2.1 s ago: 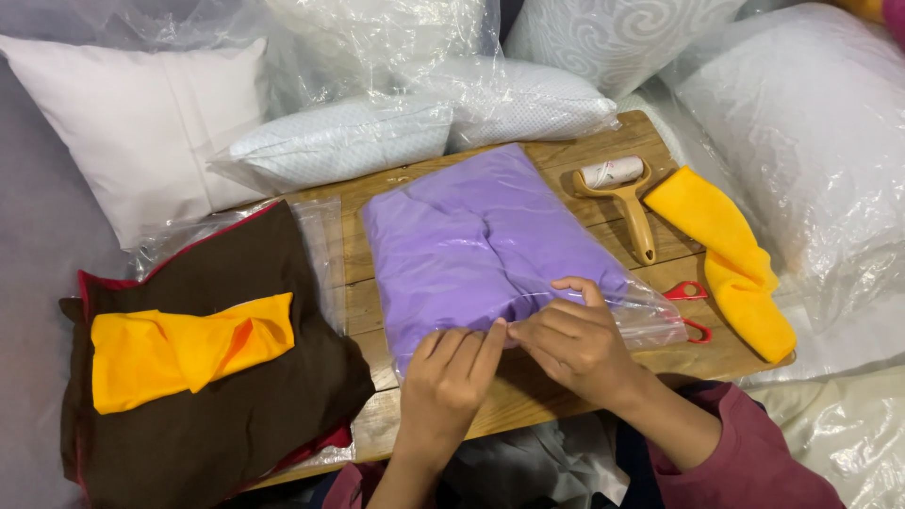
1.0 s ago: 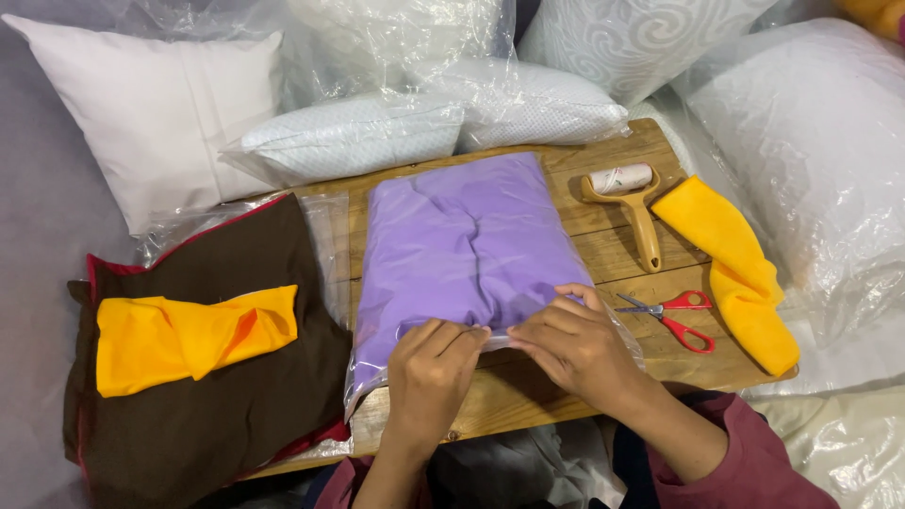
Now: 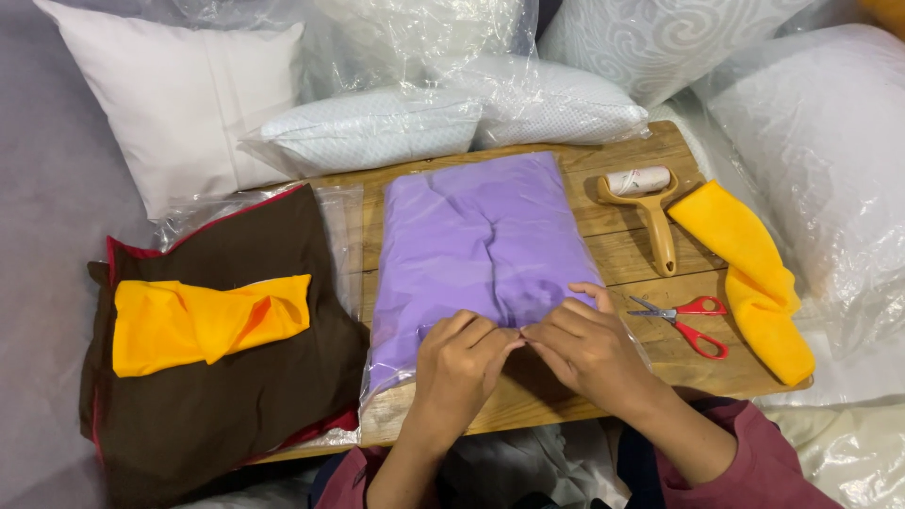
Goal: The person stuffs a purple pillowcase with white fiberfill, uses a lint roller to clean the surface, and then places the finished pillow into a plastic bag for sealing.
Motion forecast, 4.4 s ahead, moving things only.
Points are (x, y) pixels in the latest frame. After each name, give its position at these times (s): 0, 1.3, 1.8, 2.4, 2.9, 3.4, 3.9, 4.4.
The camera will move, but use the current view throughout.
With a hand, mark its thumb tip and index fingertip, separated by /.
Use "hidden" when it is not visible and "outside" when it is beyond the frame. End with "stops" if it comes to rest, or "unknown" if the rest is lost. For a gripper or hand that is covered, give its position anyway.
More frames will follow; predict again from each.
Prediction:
purple pillow in clear plastic bag: (486, 254) (458, 256) (440, 251) (432, 250) (446, 259) (467, 278) stops
left hand: (519, 335)/(514, 338) (516, 333)/(515, 335) (482, 328)/(483, 325) (491, 320)/(486, 332) (522, 350)/(526, 353) (495, 304)/(464, 268) (493, 312)/(454, 275) (497, 315)/(459, 278)
right hand: (534, 341)/(529, 337) (535, 329)/(533, 335) (545, 319)/(550, 320) (544, 328)/(545, 331) (582, 334)/(569, 303) (517, 315)/(505, 270) (495, 335)/(487, 292) (528, 284)/(555, 238)

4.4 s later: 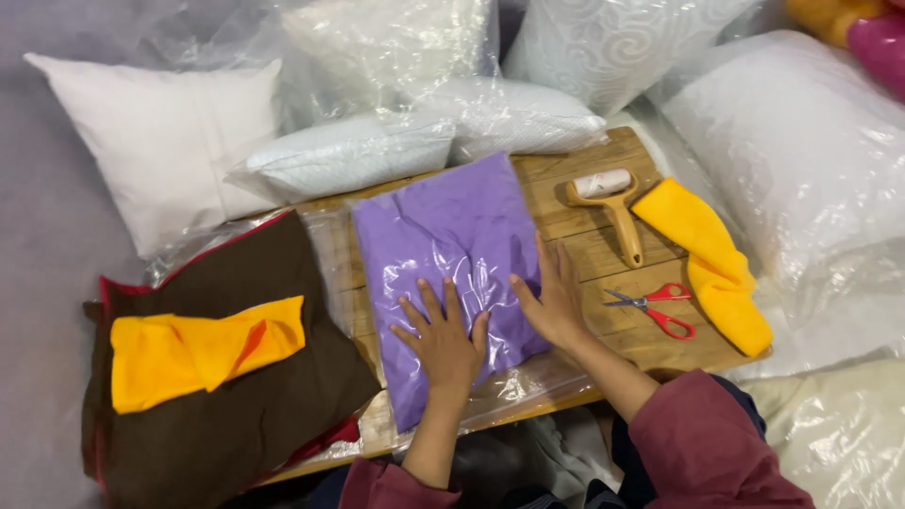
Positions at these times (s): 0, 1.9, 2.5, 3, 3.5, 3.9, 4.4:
brown zippered pillowcase: (219, 370) (219, 370) (219, 370) (219, 370) (221, 372) (196, 394) (115, 251)
yellow fabric piece: (206, 352) (206, 352) (206, 352) (206, 352) (199, 340) (157, 357) (98, 376)
left hand: (487, 315)/(447, 282) (474, 296)/(442, 258) (289, 309)/(262, 316) (269, 331)/(254, 341) (238, 327)/(236, 328) (216, 341)/(236, 341) (170, 375)/(171, 357)
right hand: (514, 283)/(536, 236) (726, 281)/(744, 282) (240, 293)/(229, 290) (273, 275)/(273, 256) (288, 267)/(298, 258) (219, 330)/(223, 332) (212, 173)/(232, 187)

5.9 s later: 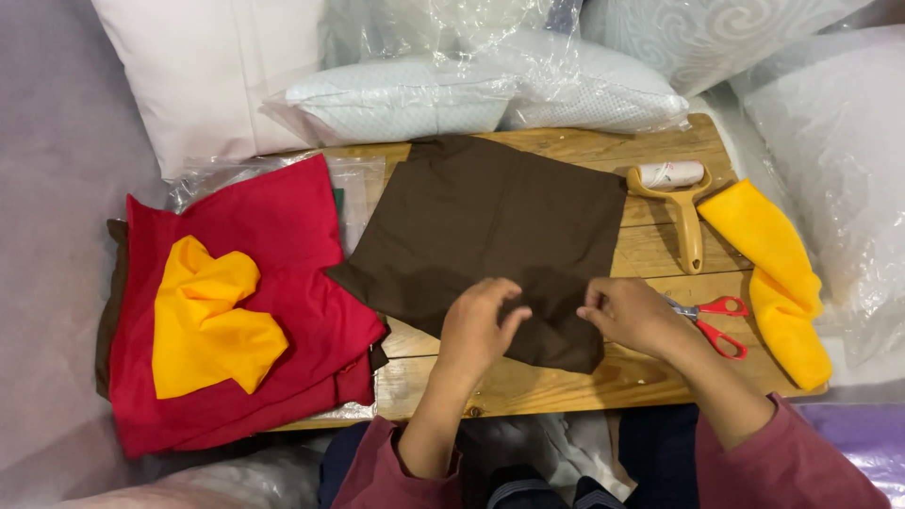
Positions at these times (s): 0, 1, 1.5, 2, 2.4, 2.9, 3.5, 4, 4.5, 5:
brown zippered pillowcase: (492, 247) (488, 229) (498, 228) (492, 227) (499, 227) (504, 231) (511, 232) (504, 226) (525, 239) (498, 261)
left hand: (525, 315)/(518, 292) (537, 297)/(546, 277) (557, 305)/(560, 288) (532, 293)/(539, 283) (499, 296)/(519, 273) (443, 283)/(440, 273) (514, 285)/(521, 278) (382, 268)/(383, 254) (428, 263)/(441, 260) (381, 273)/(369, 238)
right hand: (585, 317)/(594, 316) (594, 257)/(602, 254) (575, 303)/(569, 293) (590, 302)/(588, 282) (580, 294)/(578, 289) (609, 286)/(605, 276) (586, 307)/(584, 306) (620, 287)/(618, 276) (665, 239)/(653, 234) (608, 296)/(618, 293)

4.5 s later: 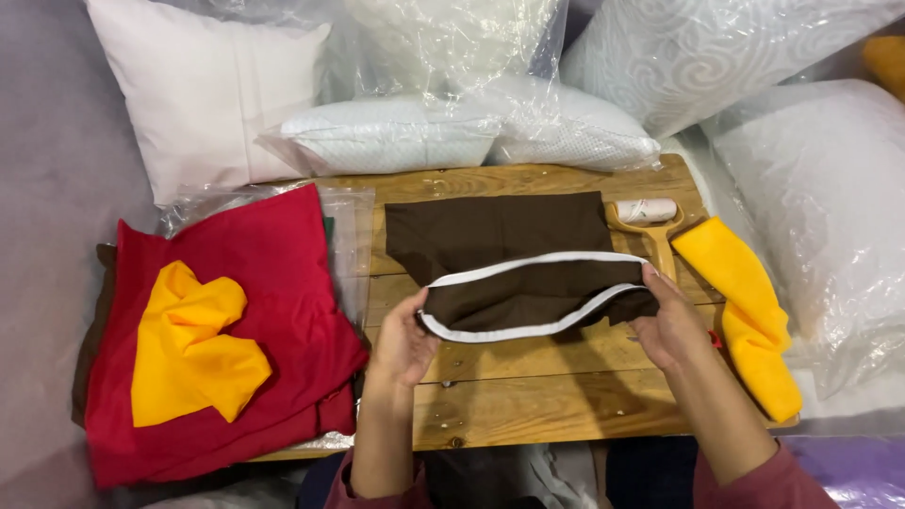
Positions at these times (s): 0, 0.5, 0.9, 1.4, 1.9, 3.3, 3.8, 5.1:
brown zippered pillowcase: (516, 266) (489, 288) (482, 306) (539, 298) (535, 307) (490, 336) (538, 309) (524, 338)
left hand: (422, 288)/(435, 286) (376, 298)/(365, 264) (348, 309)/(367, 273) (360, 308)/(386, 291) (354, 313)/(408, 295) (347, 320)/(380, 291) (380, 298)/(405, 284) (438, 327)/(418, 295)
right hand: (650, 267)/(638, 262) (596, 322)/(605, 319) (629, 291)/(610, 280) (721, 252)/(686, 256) (683, 266)/(658, 265) (593, 374)/(587, 339) (658, 278)/(623, 252) (554, 335)/(534, 337)

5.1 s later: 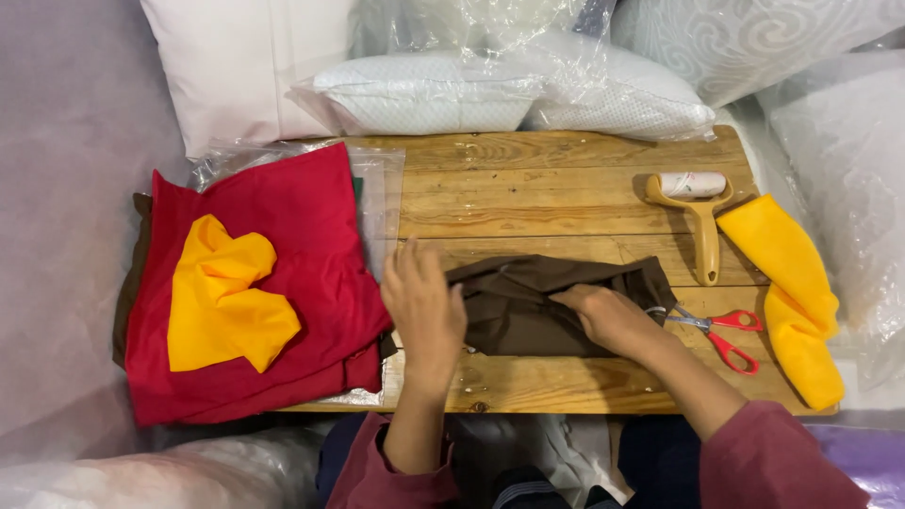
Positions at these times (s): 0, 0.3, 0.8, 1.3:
brown zippered pillowcase: (544, 304) (544, 298) (567, 274) (561, 299)
left hand: (457, 289)/(438, 254) (518, 295)/(531, 293) (544, 280)/(530, 233) (577, 327)/(549, 359)
right hand: (576, 302)/(554, 304) (572, 297)/(554, 294) (586, 296)/(591, 289) (604, 309)/(601, 296)

